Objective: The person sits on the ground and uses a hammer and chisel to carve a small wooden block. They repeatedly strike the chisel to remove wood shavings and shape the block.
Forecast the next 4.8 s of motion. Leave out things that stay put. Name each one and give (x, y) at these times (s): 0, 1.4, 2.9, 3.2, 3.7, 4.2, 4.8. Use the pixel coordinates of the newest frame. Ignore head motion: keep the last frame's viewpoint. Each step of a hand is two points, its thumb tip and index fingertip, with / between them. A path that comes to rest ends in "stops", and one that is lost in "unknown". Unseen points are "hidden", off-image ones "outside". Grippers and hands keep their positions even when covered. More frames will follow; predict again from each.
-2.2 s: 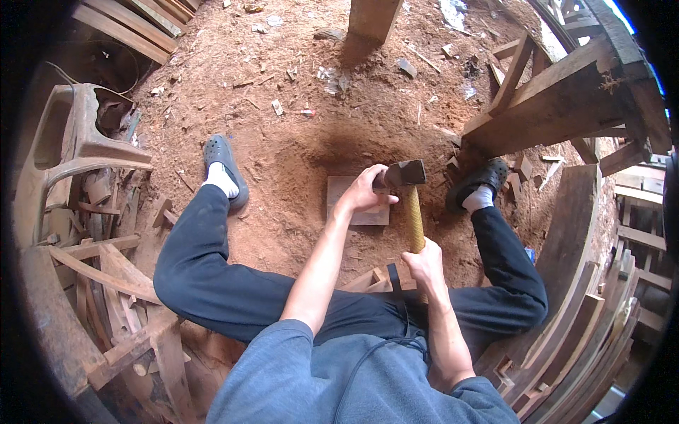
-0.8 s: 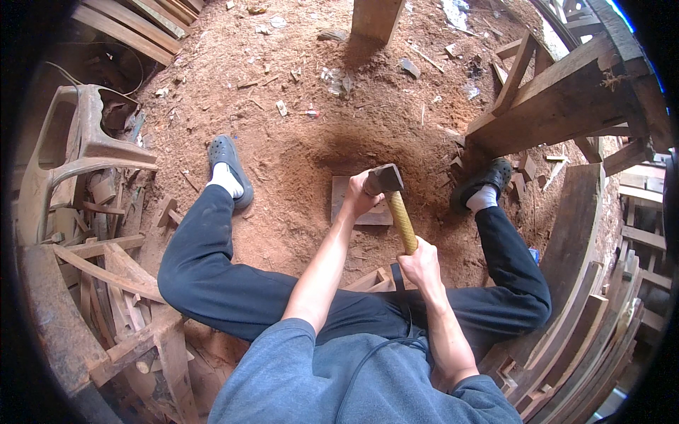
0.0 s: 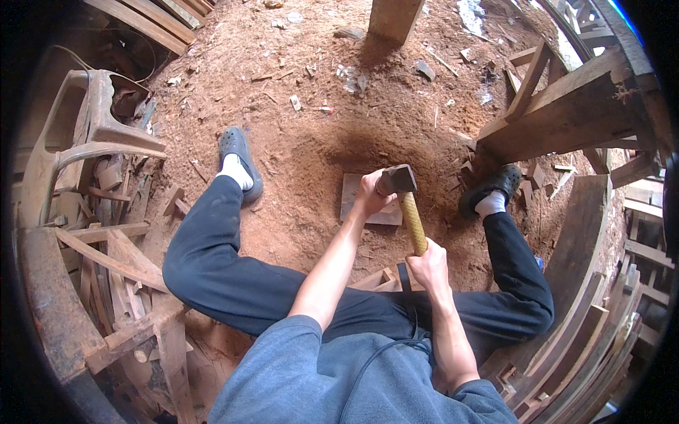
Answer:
sledge hammer with yellow handle: (406, 200) (407, 201) (460, 206) (606, 190) (536, 176) (494, 188) (452, 205)
wooden-handled chisel: (380, 188) (380, 188) (396, 183) (397, 186) (398, 193) (398, 197) (400, 199)
left hand: (396, 193)/(396, 177) (397, 193)/(396, 176) (402, 180)/(397, 178) (403, 184)/(399, 182) (404, 189)/(401, 188) (404, 190)/(399, 189) (405, 195)/(402, 191)
right hand: (415, 254)/(417, 245) (414, 253)/(419, 247) (440, 245)/(442, 242) (516, 244)/(523, 247) (492, 244)/(497, 242) (467, 249)/(470, 249) (436, 249)/(437, 247)

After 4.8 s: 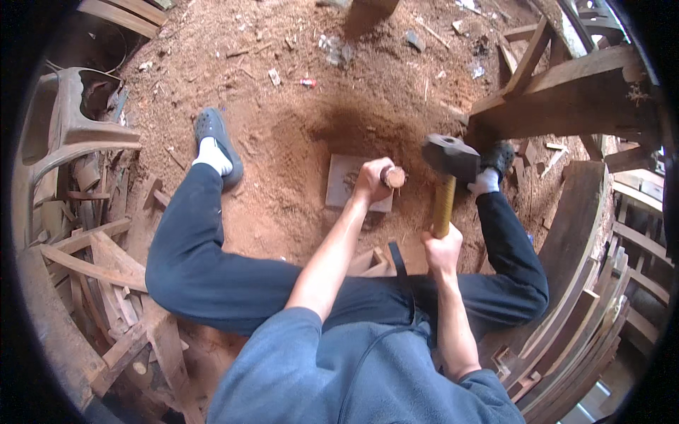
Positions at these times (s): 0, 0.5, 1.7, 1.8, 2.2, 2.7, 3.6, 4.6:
sledge hammer with yellow handle: (447, 185) (458, 187) (462, 184) (461, 183) (458, 188) (460, 189) (457, 192) (453, 192)
wooden-handled chisel: (390, 178) (390, 172) (401, 184) (402, 183) (400, 181) (398, 178) (368, 157) (362, 161)
left hand: (395, 173)/(392, 169) (403, 179)/(392, 164) (429, 190)/(422, 189) (429, 190)/(422, 188) (405, 184)/(404, 177) (403, 181)/(401, 172) (394, 165)/(384, 159) (386, 167)/(375, 162)
right hand: (429, 231)/(431, 229) (430, 234)/(435, 236) (434, 234)/(440, 235) (434, 235)/(440, 234) (431, 238)/(436, 239) (430, 241)/(436, 243) stops

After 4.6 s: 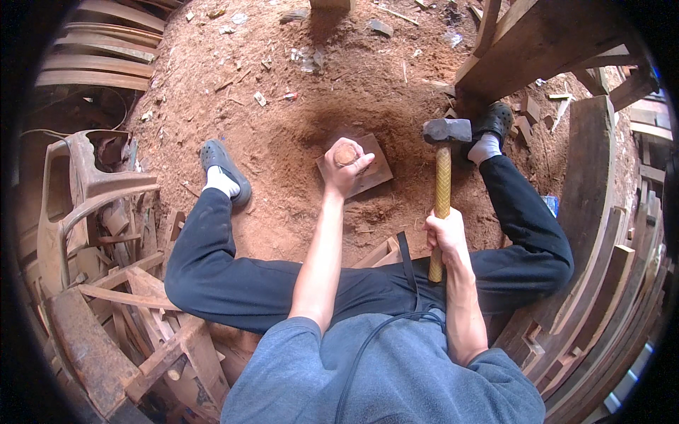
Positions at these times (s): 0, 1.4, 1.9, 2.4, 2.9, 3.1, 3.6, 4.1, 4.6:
sledge hammer with yellow handle: (443, 165) (392, 186) (417, 165) (402, 169) (394, 178) stops
wooden-handled chisel: (345, 156) (363, 171) (377, 157) (375, 159) (368, 164) stops
left hand: (371, 156)/(358, 154) (393, 175)/(386, 162) (395, 177)/(394, 149) (398, 170)/(392, 153) stops
right hand: (427, 221)/(432, 223) (418, 238)/(426, 230) (420, 228)/(429, 220) (412, 229)/(423, 219) (399, 231)/(414, 227) (399, 229)/(412, 226) (398, 225)/(409, 217) (397, 224)/(411, 212) (400, 228)/(409, 211)

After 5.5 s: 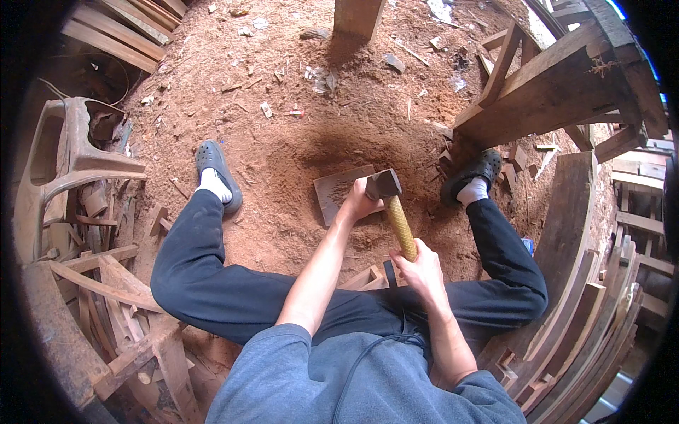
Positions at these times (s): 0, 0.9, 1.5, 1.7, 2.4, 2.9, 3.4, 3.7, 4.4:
sledge hammer with yellow handle: (394, 207) (409, 205) (413, 202) (403, 198) (384, 197) (372, 195) (368, 198) (356, 202) (535, 240)
wooden-handled chisel: (368, 190) (381, 189) (381, 188) (371, 186) (354, 188) (346, 188) (342, 188) (332, 190) (345, 185)
left hand: (392, 201)/(386, 189) (397, 197)/(396, 179) (399, 191)/(396, 175) (388, 186)/(385, 173) (369, 184)/(365, 172) (362, 186)/(357, 172) (361, 193)/(356, 179) (357, 189)/(352, 183) (364, 186)/(350, 182)
right hand: (393, 254)/(406, 251) (406, 256)/(413, 251) (409, 256)/(416, 255) (403, 253)/(410, 253) (391, 250)/(398, 248) (384, 249)/(390, 244) (378, 251)/(385, 241) (367, 251)/(375, 238) (423, 229)/(434, 230)

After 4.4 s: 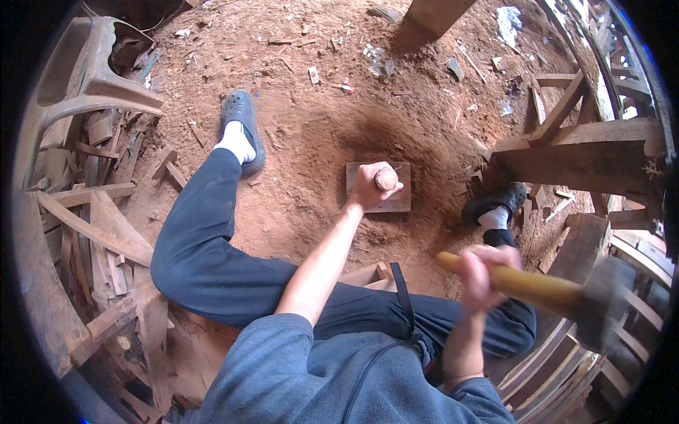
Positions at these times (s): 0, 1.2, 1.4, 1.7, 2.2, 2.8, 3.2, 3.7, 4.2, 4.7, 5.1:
sledge hammer with yellow handle: (557, 295) (542, 288) (454, 206) (598, 326) (508, 217) (479, 221) (473, 224) (469, 223) stops
wooden-handled chisel: (384, 179) (390, 186) (378, 183) (394, 191) (387, 184) (404, 209) (361, 158) (366, 147) (388, 145) (394, 154) (399, 165)
left hand: (403, 186)/(389, 178) (399, 189)/(395, 182) (393, 187)/(387, 180) (402, 192)/(399, 187) (397, 185)/(389, 178) (401, 212)/(407, 205) (385, 167)/(376, 162) (394, 152)/(383, 146) (413, 153)/(403, 150) (419, 163)/(408, 159) (422, 178)/(412, 172)
right hand: (464, 254)/(475, 258) (469, 247)/(481, 241) (442, 253)/(443, 245) (527, 277)/(537, 283) (462, 255)/(468, 256) (446, 261)/(451, 263) (442, 261)/(448, 262) stops

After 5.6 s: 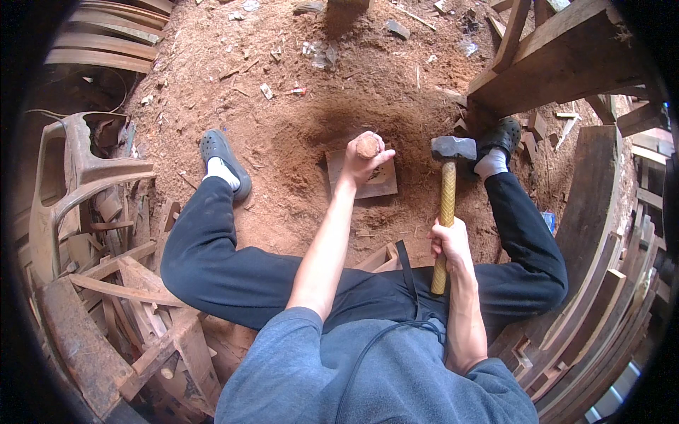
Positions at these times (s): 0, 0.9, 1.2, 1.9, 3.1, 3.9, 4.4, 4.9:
sledge hammer with yellow handle: (449, 179) (411, 177) (419, 181) (419, 181) (408, 185) stops
wooden-handled chisel: (366, 147) (381, 160) (388, 162) (385, 163) stops
left hand: (393, 154)/(382, 151) (400, 168)/(395, 153) (406, 172)/(400, 155) (404, 181)/(403, 150) (407, 172)/(396, 160) stops
right hand: (431, 231)/(438, 230) (425, 234)/(436, 225) (419, 237)/(431, 226) (417, 237)/(425, 223) (411, 236)/(425, 234) (407, 232)/(422, 233) (409, 232)/(423, 233) (410, 231)/(420, 228)

